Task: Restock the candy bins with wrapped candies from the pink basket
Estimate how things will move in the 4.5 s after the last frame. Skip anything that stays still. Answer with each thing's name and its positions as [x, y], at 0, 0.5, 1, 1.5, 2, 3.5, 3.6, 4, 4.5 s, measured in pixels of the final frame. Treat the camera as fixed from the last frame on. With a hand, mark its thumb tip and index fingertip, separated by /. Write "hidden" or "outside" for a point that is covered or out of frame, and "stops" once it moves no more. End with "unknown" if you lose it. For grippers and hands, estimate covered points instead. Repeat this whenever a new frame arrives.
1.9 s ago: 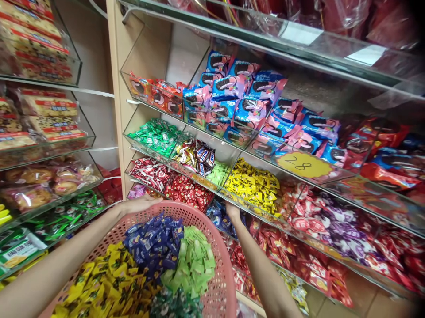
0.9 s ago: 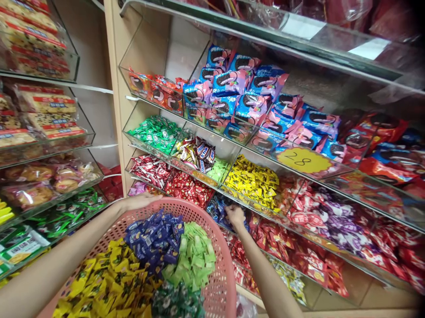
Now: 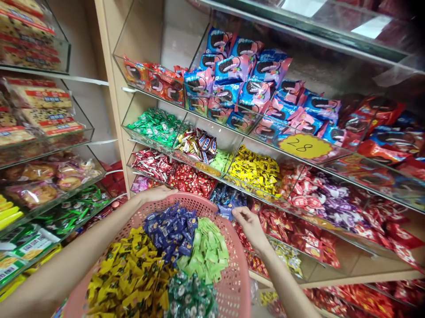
pink plastic basket of candies: [163, 261] [159, 260] [163, 254] [164, 254] [164, 255] [172, 257] [172, 257] [176, 257] hidden
blue wrapped candy: [226, 212] [186, 208] hidden hidden hidden hidden hidden hidden hidden
blue wrapped candy: hidden hidden hidden hidden [239, 204] [201, 208] [201, 208] [187, 207] [180, 208]
left hand: [179, 191]/[175, 201] [176, 192]/[174, 201] [177, 190]/[174, 201] [176, 191]/[172, 200] [176, 191]/[172, 201] [190, 194]/[184, 204] [191, 194]/[185, 204] [194, 194]/[188, 205] unknown
right hand: [234, 212]/[232, 214] [190, 204]/[189, 208] [223, 201]/[218, 199] [234, 203]/[234, 204] [243, 201]/[242, 204] [207, 205]/[210, 198] [208, 204]/[211, 198] [192, 201]/[196, 197] [187, 202]/[188, 200]

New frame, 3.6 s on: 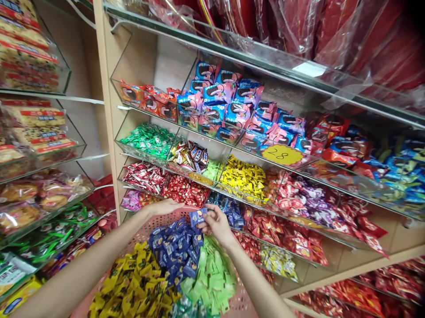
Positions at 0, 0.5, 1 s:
blue wrapped candy: [197, 217] [183, 217] [176, 219]
right hand: [204, 213]/[206, 207] [189, 212]/[192, 207] [183, 213]/[184, 211]

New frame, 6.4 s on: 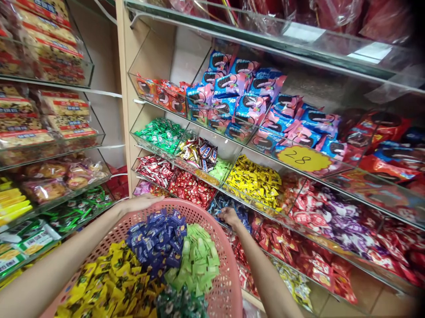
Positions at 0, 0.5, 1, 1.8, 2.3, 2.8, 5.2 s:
right hand: [219, 215]/[221, 214] [218, 209]/[221, 213] [232, 203]/[232, 203] [222, 210]/[222, 208] [219, 211]/[218, 211] [238, 198]/[238, 195] [214, 203]/[216, 203]

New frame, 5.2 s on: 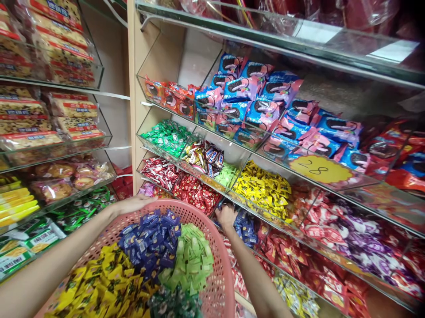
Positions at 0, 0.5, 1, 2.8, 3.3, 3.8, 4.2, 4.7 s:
right hand: [218, 208]/[221, 208] [225, 207]/[225, 212] [252, 227]/[254, 225] [235, 199]/[234, 200] unknown

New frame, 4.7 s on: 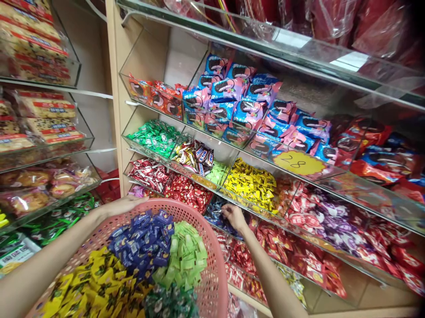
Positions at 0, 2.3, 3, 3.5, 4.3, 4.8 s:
pink plastic basket of candies: [134, 268] hidden [173, 295] [192, 304] [205, 313] outside
blue wrapped candy: hidden [230, 219] [221, 235] [229, 245] hidden hidden
right hand: [223, 210]/[220, 211] [226, 218]/[224, 215] [212, 234]/[219, 229] [235, 236]/[235, 235] [251, 241]/[247, 248] [283, 264]/[279, 280]

